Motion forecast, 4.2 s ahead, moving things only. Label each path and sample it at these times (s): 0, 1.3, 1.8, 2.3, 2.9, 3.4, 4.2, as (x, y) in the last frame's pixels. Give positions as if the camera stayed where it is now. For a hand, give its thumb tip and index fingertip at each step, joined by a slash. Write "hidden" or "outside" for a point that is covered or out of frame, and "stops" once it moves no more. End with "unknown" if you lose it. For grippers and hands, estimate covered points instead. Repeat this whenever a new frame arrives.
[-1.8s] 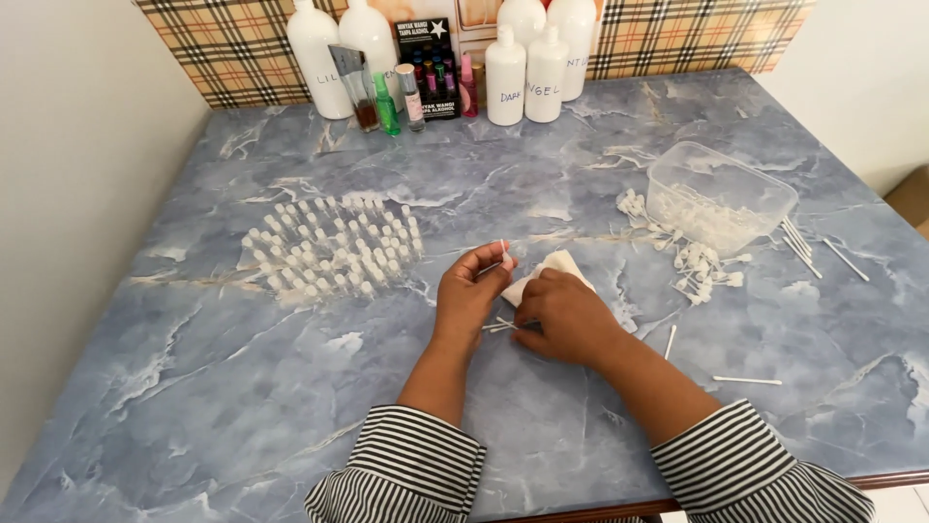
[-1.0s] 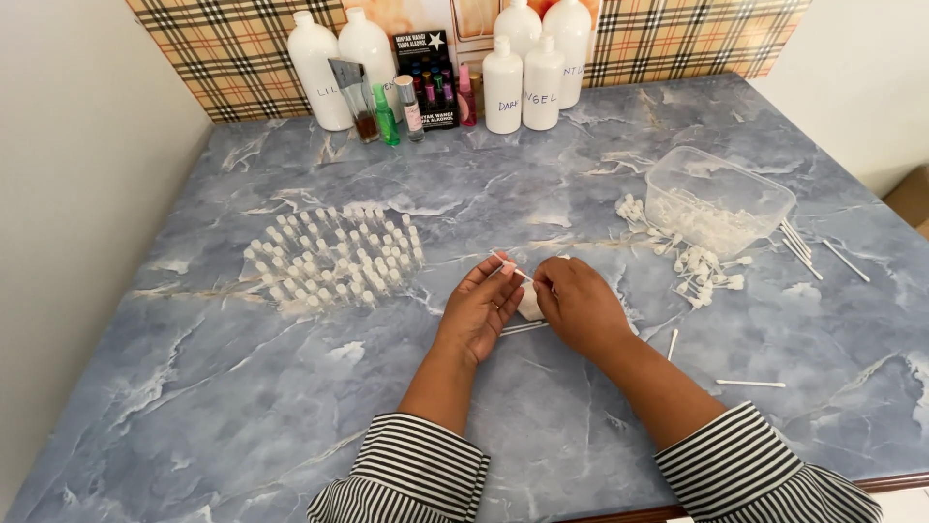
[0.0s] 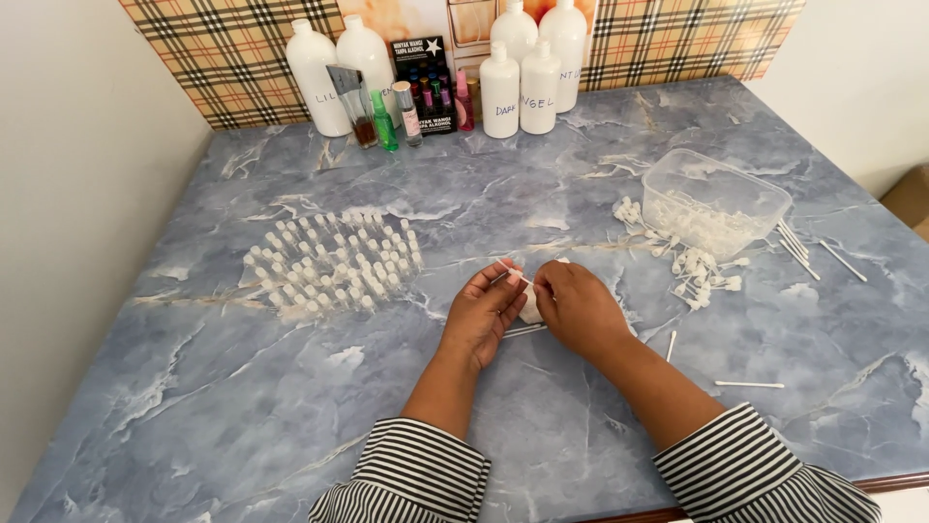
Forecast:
white cotton swab: (528, 280) (517, 319) (534, 351) stops
cream cloth: (531, 305) (531, 305) (542, 297) (547, 300) (538, 302) (540, 303) (566, 298)
small white spray pump with dip tube: (514, 272) (495, 265) (505, 276) (516, 280) (524, 279) (524, 281) (529, 285)
left hand: (516, 277)/(510, 264) (501, 269)/(494, 256) (511, 277)/(506, 258) (517, 288)/(511, 263) (536, 298)/(535, 272) (534, 302)/(536, 272) (524, 293)/(519, 265)
right hand: (539, 286)/(544, 290) (526, 320)/(537, 322) (546, 304)/(545, 288) (557, 299)/(560, 289) (553, 298)/(553, 287) (550, 299)/(551, 291) (574, 277)/(577, 268)

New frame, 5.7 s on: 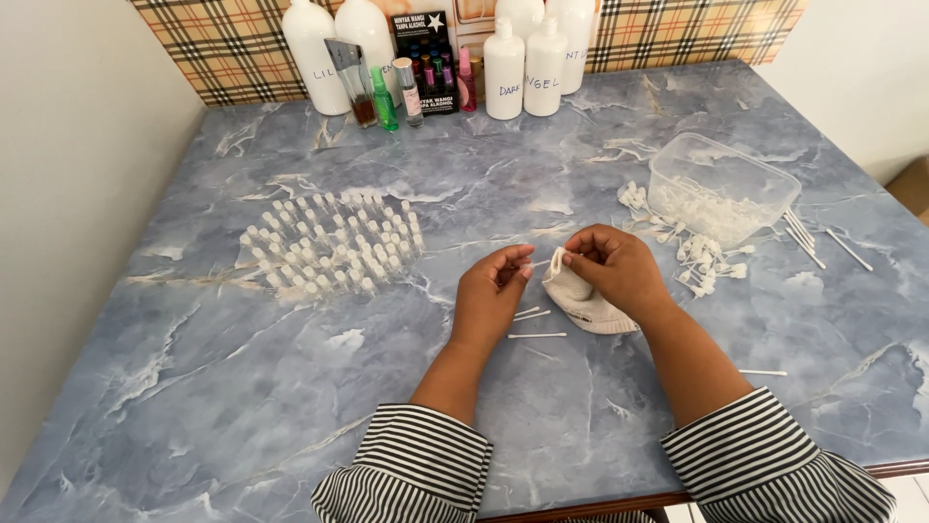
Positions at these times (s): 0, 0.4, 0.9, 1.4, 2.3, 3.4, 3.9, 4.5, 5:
small white spray pump with dip tube: (534, 264) (538, 269) (531, 264) (549, 230) hidden (537, 235) (546, 223) (535, 217) (533, 220)
left hand: (528, 269)/(531, 250) (538, 271)/(540, 258) (537, 270)/(534, 257) (518, 260)/(509, 230) (524, 267)/(523, 259) (521, 248)/(517, 220) (526, 243)/(518, 219) (522, 239)/(528, 227) (528, 245)/(525, 228)
right hand: (566, 261)/(567, 251) (552, 276)/(552, 267) (541, 278)/(536, 257) (554, 237)/(545, 222) (529, 250)/(528, 248) (543, 236)/(539, 223) (550, 228)/(554, 207) (542, 234)/(543, 214) (541, 237)/(539, 211)

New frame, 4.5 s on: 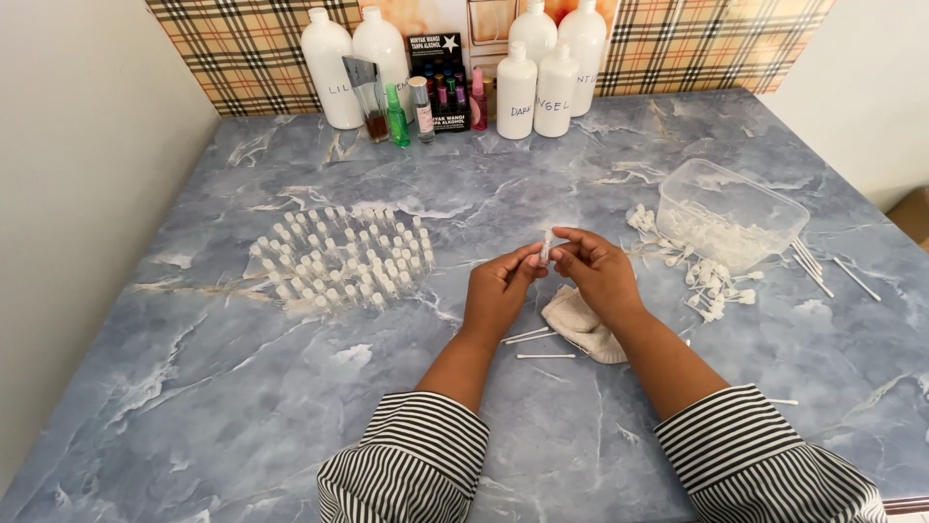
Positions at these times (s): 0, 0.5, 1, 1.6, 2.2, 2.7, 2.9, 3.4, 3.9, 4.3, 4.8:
small white spray pump with dip tube: (549, 235) (545, 239) (545, 256) (553, 252) (546, 242) (543, 246) (525, 243) (393, 286) (371, 301) (370, 295) (381, 294)
small clear glass vial: (546, 254) (545, 258) (542, 261) (537, 257) (543, 256) (538, 257) (520, 256) (395, 298) (374, 313) (373, 307) (383, 304)
left hand: (536, 257)/(542, 245) (541, 264)/(538, 246) (538, 264)/(536, 248) (540, 265)/(535, 247) (538, 261)/(539, 248) (537, 262)/(535, 248) (515, 262)/(514, 247) (377, 316)/(371, 297) (353, 330)/(351, 316) (352, 329)/(348, 309) (349, 328)/(349, 319)
right hand: (555, 253)/(556, 233) (554, 255)/(552, 230) (549, 261)/(546, 244) (545, 261)/(545, 245) (549, 257)/(547, 247) (546, 262)/(546, 251) (527, 265)/(527, 255) (402, 308)/(393, 292) (382, 337)/(368, 306) (380, 340)/(366, 308) (383, 337)/(368, 326)

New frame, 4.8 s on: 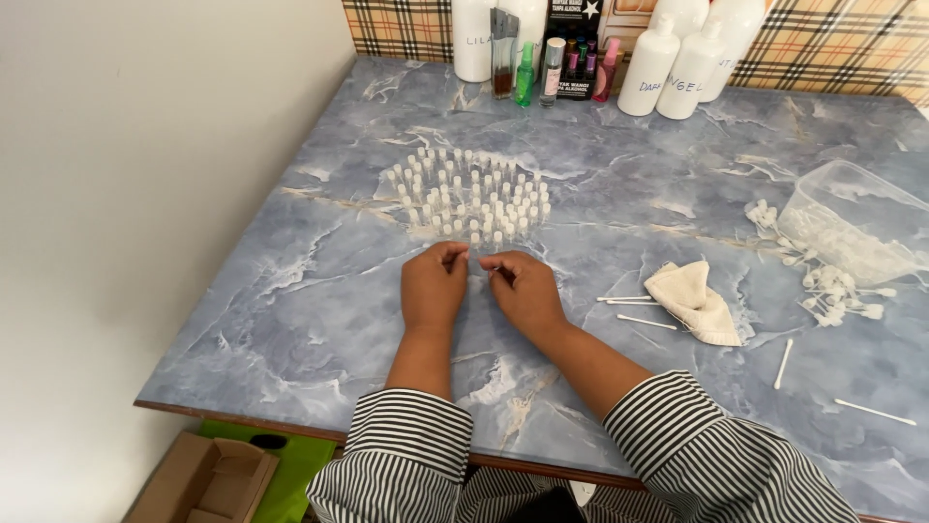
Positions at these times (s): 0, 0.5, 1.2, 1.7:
left hand: (464, 257)/(464, 250) (610, 252)/(614, 227) (643, 262)/(639, 252) (640, 264)/(641, 249)
right hand: (494, 272)/(482, 259) (638, 242)/(630, 226) (647, 263)/(647, 256) (647, 265)/(645, 253)

